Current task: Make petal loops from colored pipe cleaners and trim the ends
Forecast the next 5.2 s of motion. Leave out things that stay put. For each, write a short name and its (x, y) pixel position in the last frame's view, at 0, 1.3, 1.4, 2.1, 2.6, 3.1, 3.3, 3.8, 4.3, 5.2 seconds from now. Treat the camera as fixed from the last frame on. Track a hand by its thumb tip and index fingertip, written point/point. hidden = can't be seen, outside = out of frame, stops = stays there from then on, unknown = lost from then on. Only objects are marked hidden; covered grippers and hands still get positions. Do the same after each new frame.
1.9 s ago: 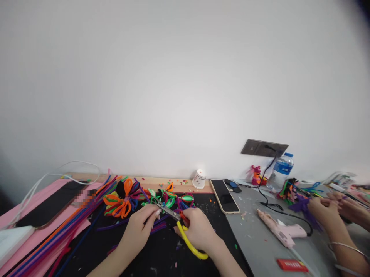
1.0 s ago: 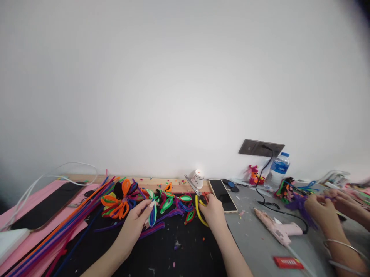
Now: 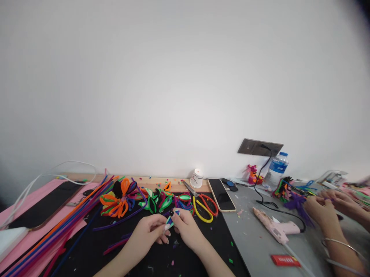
mint and blue petal loop: (169, 222) (169, 219) (170, 219) (169, 219) (167, 229) (173, 215) (180, 205) stops
purple pipe cleaner: (128, 235) (128, 235) (128, 235) (128, 235) (128, 235) (128, 235) (128, 235) (157, 219) (160, 220) (155, 223)
purple pipe cleaner: (118, 243) (118, 243) (118, 243) (118, 243) (118, 243) (118, 243) (118, 243) (155, 224) (135, 249) (127, 261)
magenta pipe cleaner: (117, 246) (117, 246) (117, 246) (117, 246) (117, 246) (117, 246) (117, 246) (156, 227) (127, 262) (121, 271)
left hand: (170, 225)/(169, 230) (170, 220)/(162, 225) (170, 221)/(163, 226) (170, 222)/(164, 226) (172, 223)/(166, 229) (171, 222)/(169, 224) (168, 223)/(168, 228) (150, 222)/(150, 223) (150, 224)/(148, 227) (149, 228)/(149, 229)
right hand: (172, 211)/(176, 223) (168, 215)/(173, 227) (170, 212)/(174, 225) (176, 206)/(182, 218) (173, 215)/(177, 224) (181, 206)/(181, 216) (189, 199)/(184, 202) (191, 198)/(187, 195) (189, 200)/(185, 198) (189, 200)/(184, 203)

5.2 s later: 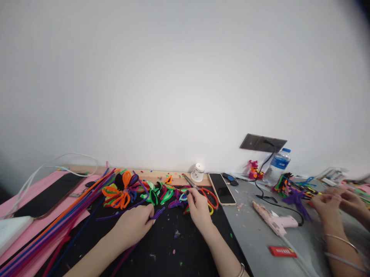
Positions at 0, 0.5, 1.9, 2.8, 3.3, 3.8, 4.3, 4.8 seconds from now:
purple pipe cleaner: (157, 215) (164, 210) (161, 216) (165, 221) (161, 217) (163, 228) (166, 209) (162, 214)
purple pipe cleaner: (130, 249) (141, 244) hidden hidden (149, 230) stops
magenta pipe cleaner: (125, 259) (135, 252) hidden hidden hidden hidden hidden hidden
left hand: (151, 219)/(151, 220) (164, 213)/(163, 217) (169, 216)/(165, 219) (172, 220)/(165, 234) (161, 202)/(155, 211) (167, 232)/(172, 235) (169, 211)/(160, 221) (161, 199)/(152, 212)
right hand: (190, 194)/(186, 196) (178, 205)/(176, 205) (173, 208)/(172, 212) (177, 206)/(175, 211) (172, 210)/(170, 217) (161, 232)/(154, 229) (177, 206)/(176, 218) (170, 208)/(170, 214)

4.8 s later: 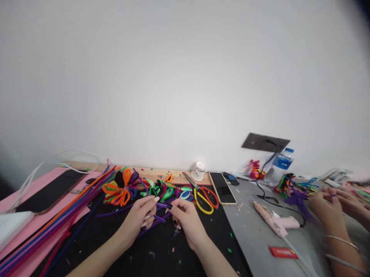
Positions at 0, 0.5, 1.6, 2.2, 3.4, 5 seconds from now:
purple pipe cleaner: (162, 212) (162, 213) (161, 215) (160, 214) (162, 204) (151, 199)
purple pipe cleaner: (148, 229) (148, 229) (148, 229) (148, 229) (148, 229) (158, 220)
left hand: (160, 197)/(151, 210) (161, 198)/(152, 209) (162, 207)/(152, 216) (161, 201)/(150, 212) (162, 199)/(165, 191) (158, 202)/(157, 199)
right hand: (169, 206)/(169, 213) (169, 210)/(172, 216) (168, 214)/(171, 218) (163, 213)/(167, 222) (167, 208)/(170, 221) (171, 215)/(165, 216)

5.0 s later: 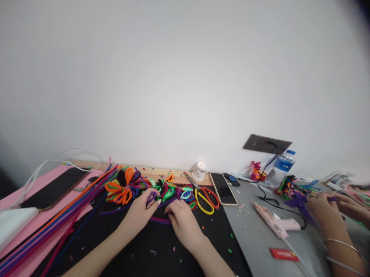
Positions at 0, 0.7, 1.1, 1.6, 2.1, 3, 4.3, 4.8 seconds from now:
purple pipe cleaner: (152, 198) (151, 197) (144, 190) (149, 192) hidden hidden hidden hidden
purple pipe cleaner: (160, 219) (158, 217) (162, 203) (164, 199) (155, 204) (152, 201) (155, 200) (159, 206)
left hand: (160, 201)/(158, 199) (158, 200)/(158, 199) (153, 188)/(152, 190) (157, 193)/(159, 189) unknown
right hand: (172, 215)/(166, 215) (170, 221)/(165, 222) (177, 205)/(174, 206) (175, 203)/(175, 207) (172, 208)/(171, 210) (173, 205)/(173, 207) (178, 202)/(178, 207) (182, 196)/(183, 203)

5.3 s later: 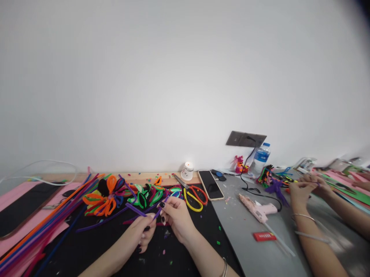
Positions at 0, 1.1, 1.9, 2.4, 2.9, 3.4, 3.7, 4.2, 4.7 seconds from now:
purple pipe cleaner: hidden hidden (152, 248) (151, 253) (160, 211) (157, 210) (160, 208) (160, 209) (159, 207)
purple pipe cleaner: (148, 216) (151, 225) (151, 250) (151, 256) (159, 212) (156, 210) stops
right hand: (161, 204)/(162, 209) (159, 209)/(162, 214) (149, 236)/(153, 235) (148, 235)/(149, 238) (169, 196)/(171, 202) stops

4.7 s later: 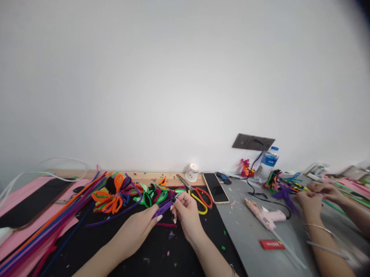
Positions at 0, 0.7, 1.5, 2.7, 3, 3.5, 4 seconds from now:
left hand: (160, 215)/(164, 219) (155, 209)/(155, 219) (155, 210)/(162, 212) (152, 201)/(148, 216) (155, 205)/(153, 219) (155, 206)/(151, 221) (158, 207)/(154, 223)
right hand: (174, 199)/(178, 204) (173, 200)/(177, 205) (174, 197)/(176, 203) (173, 197)/(169, 207) (177, 195)/(174, 204) (176, 196)/(172, 197) (178, 195)/(169, 206)

